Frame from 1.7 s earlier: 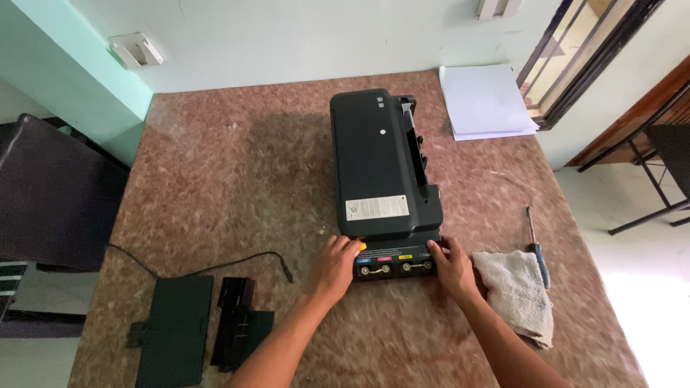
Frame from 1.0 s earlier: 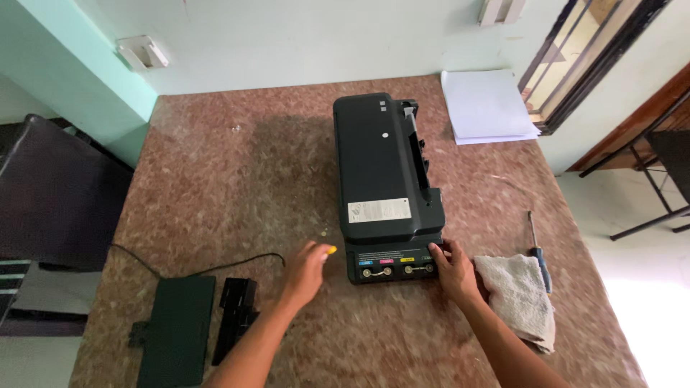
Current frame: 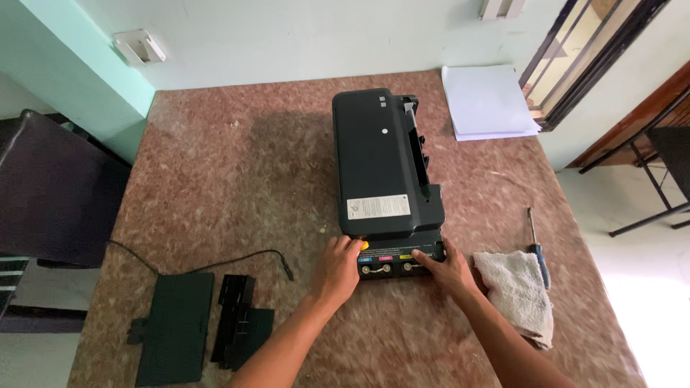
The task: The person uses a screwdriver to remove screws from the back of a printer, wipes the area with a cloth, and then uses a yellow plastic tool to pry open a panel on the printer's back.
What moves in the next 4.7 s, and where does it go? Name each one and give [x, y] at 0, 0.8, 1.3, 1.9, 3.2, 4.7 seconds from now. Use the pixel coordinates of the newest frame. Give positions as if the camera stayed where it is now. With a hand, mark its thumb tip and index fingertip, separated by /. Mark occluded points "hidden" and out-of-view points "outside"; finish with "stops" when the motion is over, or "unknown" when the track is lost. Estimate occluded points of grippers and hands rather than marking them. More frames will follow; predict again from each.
small yellow plastic brush: [362, 245] [340, 247] [333, 238] [337, 250] [340, 255] [342, 249]
left hand: [352, 256]/[360, 245] [333, 251]/[339, 244] [330, 235]/[334, 237] [334, 241]/[339, 248] [336, 245]/[341, 251] [344, 250]/[343, 252]

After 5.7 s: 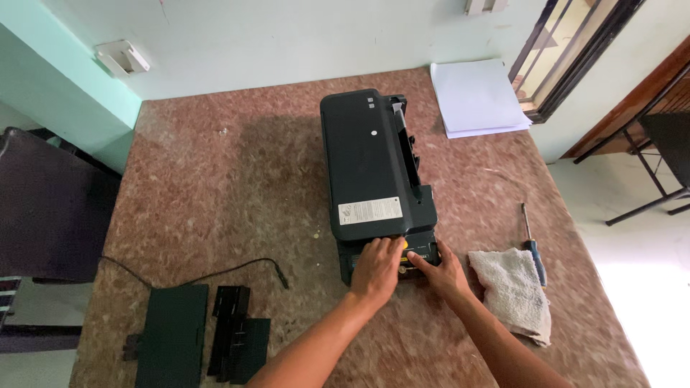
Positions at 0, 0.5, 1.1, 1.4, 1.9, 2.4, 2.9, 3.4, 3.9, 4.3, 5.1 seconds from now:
small yellow plastic brush: [402, 245] [374, 248] [403, 246] [400, 251] [409, 248] [425, 240] [411, 244] [418, 239] [419, 237] [409, 241] [393, 244]
left hand: [394, 253]/[398, 236] [365, 259]/[374, 246] [392, 256]/[400, 239] [391, 256]/[396, 237] [367, 259]/[328, 242] [377, 265]/[363, 268] [373, 265]/[360, 261] [373, 263]/[357, 257] [374, 263]/[354, 256] [372, 264]/[361, 255] [371, 263]/[349, 258]
right hand: [410, 255]/[429, 244] [410, 254]/[427, 243] [410, 254]/[429, 237] [404, 260]/[399, 250] [409, 249]/[422, 253] [425, 240]/[434, 237] [415, 243]/[426, 250] [419, 238]/[425, 241] [425, 235]/[430, 233] [417, 241]/[422, 239] [397, 245]/[405, 246]

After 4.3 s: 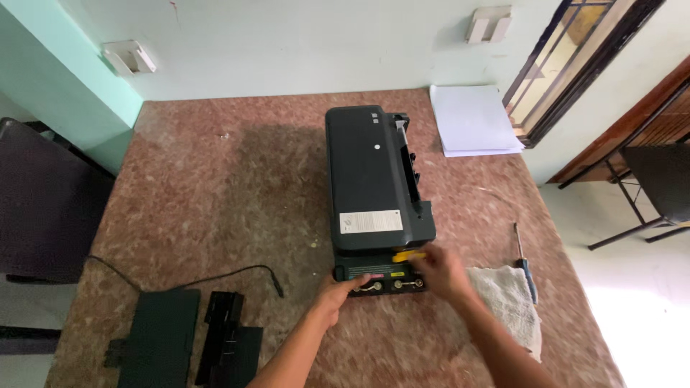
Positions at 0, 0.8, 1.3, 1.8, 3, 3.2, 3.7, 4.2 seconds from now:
small yellow plastic brush: [408, 257] [392, 259] [367, 260] [374, 259] [422, 255] [409, 260] [356, 259] [433, 254]
right hand: [416, 257]/[420, 256] [396, 261]/[404, 261] [369, 260]/[379, 262] [377, 262]/[385, 261] [430, 256]/[437, 258] [415, 260]/[422, 269] [362, 262]/[371, 265] [445, 255]/[450, 259]

